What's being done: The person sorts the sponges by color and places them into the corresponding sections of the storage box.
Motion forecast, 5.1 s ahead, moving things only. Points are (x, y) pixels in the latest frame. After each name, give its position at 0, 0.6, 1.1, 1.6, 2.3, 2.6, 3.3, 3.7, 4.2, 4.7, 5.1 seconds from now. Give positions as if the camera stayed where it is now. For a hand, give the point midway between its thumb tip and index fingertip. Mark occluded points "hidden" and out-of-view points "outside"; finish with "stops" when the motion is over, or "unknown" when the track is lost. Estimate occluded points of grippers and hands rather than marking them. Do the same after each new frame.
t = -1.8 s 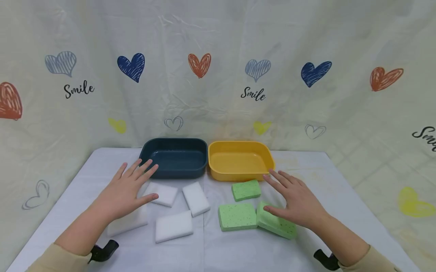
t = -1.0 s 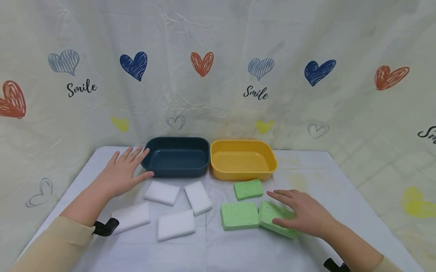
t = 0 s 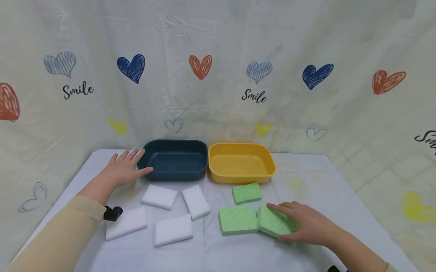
thick green sponge: (276, 222) (276, 222) (276, 222) (277, 222) (279, 220) (279, 218) (265, 201) (248, 186) (227, 171) (201, 158) (177, 155)
right hand: (278, 222) (280, 224) (282, 225) (282, 224) (285, 223) (285, 220) (272, 204) (256, 191) (235, 176) (210, 162) (186, 159)

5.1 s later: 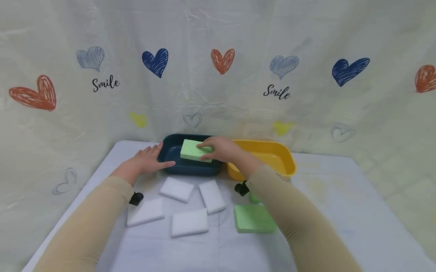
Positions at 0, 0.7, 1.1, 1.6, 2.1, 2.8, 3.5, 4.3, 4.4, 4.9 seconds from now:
thick green sponge: (196, 150) (184, 156) stops
small green sponge: (255, 198) (255, 198) (255, 198) (255, 198) (255, 198) (255, 198) (255, 198) (273, 192) (273, 193) (276, 196)
right hand: (204, 154) (190, 158) (187, 158) (188, 153) (199, 149) (243, 167) (282, 194) (275, 198) (275, 198) (277, 201)

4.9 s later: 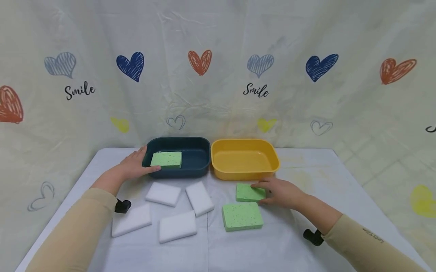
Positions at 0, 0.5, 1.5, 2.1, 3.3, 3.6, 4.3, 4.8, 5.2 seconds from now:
small green sponge: (251, 193) (254, 190) (240, 172) (220, 163) (191, 160) stops
right hand: (262, 197) (266, 193) (254, 176) (233, 166) (203, 162) (200, 161) (198, 160) (203, 157) (216, 164)

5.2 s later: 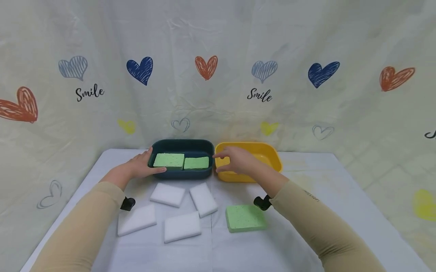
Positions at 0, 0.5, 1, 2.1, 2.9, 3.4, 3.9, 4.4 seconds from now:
large green sponge: (246, 218) (246, 218) (246, 218) (246, 217) (244, 197) (231, 179) (215, 161) (201, 153)
right hand: (220, 166) (243, 188) (257, 206) (260, 217) (259, 200) (246, 182) (229, 165) (216, 156)

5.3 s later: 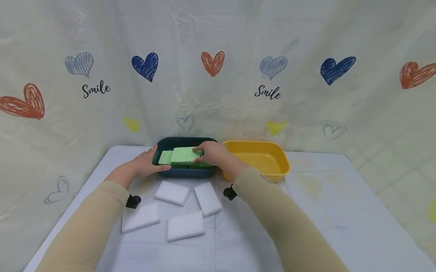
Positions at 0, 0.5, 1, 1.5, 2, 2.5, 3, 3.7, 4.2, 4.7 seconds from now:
right hand: (198, 157) (198, 158) (202, 151) (225, 150) (260, 156) (285, 160) (290, 161) (289, 164) stops

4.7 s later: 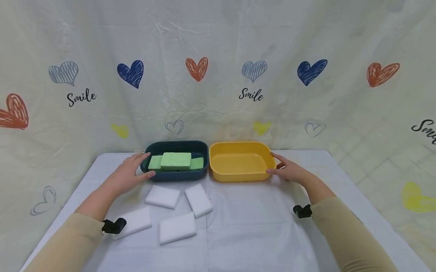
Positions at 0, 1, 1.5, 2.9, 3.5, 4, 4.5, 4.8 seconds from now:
white sponge: (198, 200) (198, 200) (198, 200) (199, 202) (203, 199) (203, 199) (206, 192) (208, 183)
left hand: (157, 163) (192, 191) (205, 200) (201, 198) (205, 199) (202, 201) (205, 195) (207, 187)

